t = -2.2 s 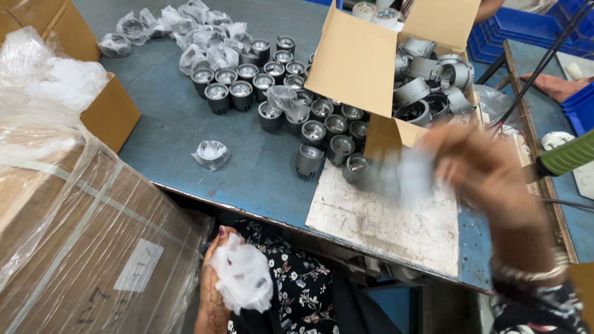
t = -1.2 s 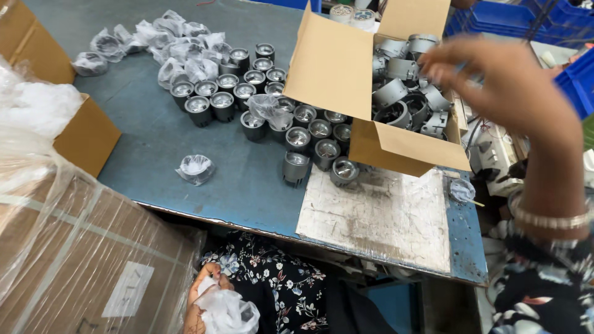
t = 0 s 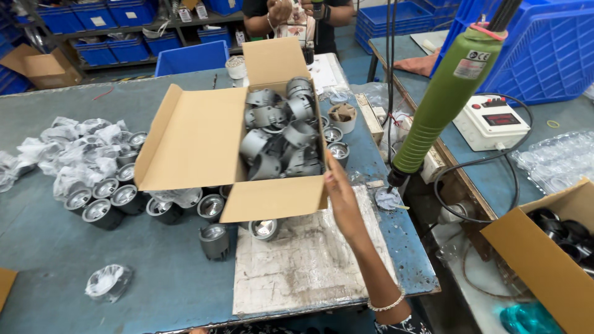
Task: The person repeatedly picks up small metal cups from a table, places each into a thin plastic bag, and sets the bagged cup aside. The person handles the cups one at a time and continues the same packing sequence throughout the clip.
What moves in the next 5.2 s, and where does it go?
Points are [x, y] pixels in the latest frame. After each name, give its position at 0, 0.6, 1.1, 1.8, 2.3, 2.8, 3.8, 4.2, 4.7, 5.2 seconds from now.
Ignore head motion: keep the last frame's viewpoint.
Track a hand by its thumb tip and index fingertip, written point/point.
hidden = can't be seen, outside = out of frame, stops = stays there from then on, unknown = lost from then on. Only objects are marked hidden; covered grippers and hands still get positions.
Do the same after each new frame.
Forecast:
bunch of thin plastic bags: hidden outside outside outside outside outside outside [221, 323] [226, 303] [233, 323]
grey metal cup: [109, 282] [109, 282] [109, 282] outside outside outside outside [200, 295] [227, 281] [228, 287]
left hand: [202, 301]/[211, 295] [199, 318]/[212, 302] outside/[175, 317] outside/[169, 327] outside/[193, 331] outside outside [210, 293]/[213, 290] [202, 281]/[216, 282] [228, 294]/[216, 310]
right hand: [330, 174]/[330, 151] outside outside outside/[194, 330] outside [214, 292]/[208, 287] [214, 286]/[219, 285] [227, 277]/[236, 269] [256, 243]/[265, 251] [252, 254]/[253, 247]

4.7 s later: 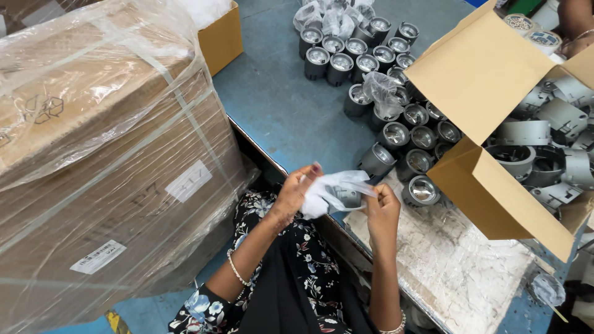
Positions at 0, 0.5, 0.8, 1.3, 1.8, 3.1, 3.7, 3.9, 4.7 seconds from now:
bunch of thin plastic bags: [315, 201] [310, 218] [309, 214] [319, 204] [280, 123] [290, 126] [293, 188] [285, 231] [267, 244]
grey metal cup: [345, 194] [344, 199] [334, 199] [359, 206] [538, 191] hidden hidden hidden hidden
grey metal cup: [383, 92] [383, 92] [383, 92] [383, 92] [383, 92] [377, 89] [326, 163] [304, 202] [300, 223]
left hand: [318, 172]/[320, 181] [324, 198]/[307, 198] [318, 187]/[309, 194] [323, 184]/[313, 189] [269, 117]/[275, 106] [282, 109]/[274, 117] [299, 156]/[305, 147] [299, 200]/[301, 194] [290, 217]/[288, 214]
right hand: [369, 188]/[369, 200] [358, 191]/[363, 187] [350, 207]/[355, 187] [370, 225]/[370, 206] [549, 224]/[571, 205] [363, 110]/[379, 82] [341, 167]/[336, 165] [323, 201]/[323, 184] [326, 203]/[321, 195]

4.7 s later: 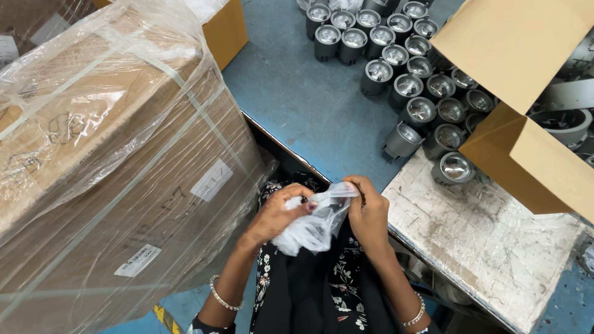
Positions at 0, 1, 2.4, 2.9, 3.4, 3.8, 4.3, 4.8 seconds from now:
bunch of thin plastic bags: [295, 235] [288, 239] [271, 175] [280, 103] [287, 105] [291, 111] stops
grey metal cup: [327, 212] [324, 225] outside outside stops
bagged metal cup: hidden hidden outside outside outside outside [277, 4] [272, 63]
left hand: [315, 206]/[313, 203] [295, 208]/[306, 194] [252, 158]/[247, 155] [265, 79]/[265, 74] [272, 85]/[272, 84] [275, 97]/[275, 95] stops
right hand: [351, 189]/[345, 181] [315, 204]/[323, 208] outside [404, 162]/[397, 149] outside [290, 3]/outside [269, 26]/outside [279, 73]/[266, 50]

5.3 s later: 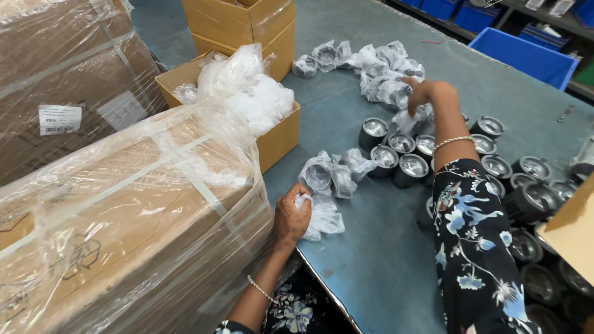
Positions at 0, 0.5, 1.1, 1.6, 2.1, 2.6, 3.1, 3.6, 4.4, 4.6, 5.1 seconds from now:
bunch of thin plastic bags: [322, 216] [321, 224] [320, 222] [319, 211] [328, 207] [346, 204] [348, 275] [359, 292] [329, 291] [345, 273] [350, 282]
grey metal cup: [343, 181] [343, 181] [343, 181] [343, 181] [343, 181] [343, 181] [356, 218] [364, 233] [334, 228] [347, 215] [353, 224]
bunch of bagged metal cups: [386, 89] [381, 87] [341, 90] [324, 116] [336, 152] [334, 167] stops
left hand: [307, 199]/[306, 195] [306, 206]/[305, 203] [303, 205]/[303, 202] [307, 191]/[295, 168] [323, 183]/[318, 169] [337, 173]/[328, 164] [359, 238]/[360, 233] [374, 265]/[373, 248] [331, 249]/[344, 238] [345, 234]/[351, 229] [356, 226]/[366, 224]
right hand: [402, 114]/[393, 66] [367, 105]/[377, 68] [326, 89]/[331, 71] [300, 124]/[308, 100] [318, 170]/[327, 147] [371, 196]/[372, 173] [386, 274]/[385, 265] [374, 262]/[385, 247] [368, 255]/[362, 248] [379, 261]/[381, 241] [380, 263]/[379, 238]

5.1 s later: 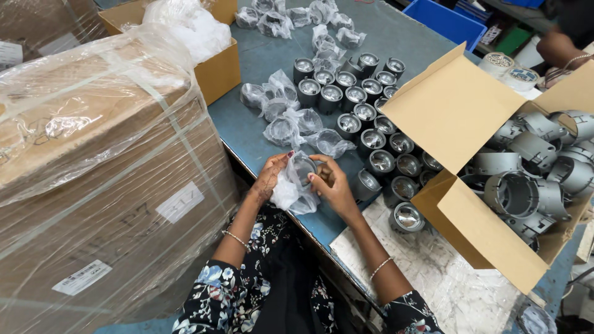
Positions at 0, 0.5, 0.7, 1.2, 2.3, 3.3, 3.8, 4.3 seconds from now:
bunch of thin plastic bags: [290, 195] [298, 194] [298, 205] [309, 185] [306, 190] [312, 181] [308, 176] [323, 176]
grey metal cup: [303, 170] [316, 174] [323, 160] [331, 159] [325, 182] [339, 177] [334, 178] [377, 107]
left hand: [293, 148]/[303, 150] [300, 152]/[309, 153] [313, 174]/[318, 157] [306, 167]/[309, 156] [302, 162]/[305, 162] [311, 150]/[304, 162] [305, 143]/[299, 158] [307, 150]/[300, 145]
right hand: [312, 176]/[312, 159] [325, 170]/[320, 158] [334, 154]/[326, 155] [327, 156]/[321, 145] [324, 191]/[313, 183] [331, 164]/[336, 172] [340, 169]/[340, 170] [369, 102]/[374, 101]

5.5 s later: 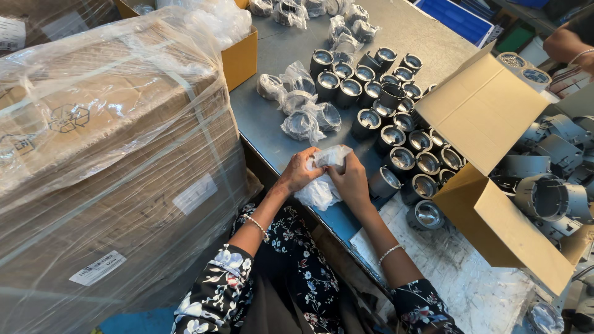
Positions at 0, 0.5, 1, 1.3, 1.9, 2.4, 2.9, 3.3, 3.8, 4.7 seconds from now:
bunch of thin plastic bags: [317, 192] [319, 193] [320, 188] [319, 192] [317, 194] [314, 189] [316, 187] [320, 183] [319, 184] [321, 178]
grey metal cup: [332, 158] [330, 159] [326, 153] [331, 162] [326, 167] [321, 157] [328, 151] [331, 151] [332, 157] [377, 110]
left hand: [328, 168]/[324, 159] [333, 169]/[326, 162] [326, 159]/[322, 151] [323, 163]/[328, 156] [321, 166]/[326, 164] [317, 156]/[323, 154] [319, 151]/[326, 153] [317, 151]/[322, 152] [323, 153]/[325, 151] [313, 158]/[303, 158]
right hand: [329, 165]/[340, 148] [331, 168]/[345, 146] [338, 163]/[346, 155] [356, 149]/[354, 157] [338, 152]/[340, 143] [338, 150]/[334, 152] [338, 159]/[340, 137] [342, 163]/[344, 153] [337, 176]/[339, 159] [365, 114]/[360, 98]

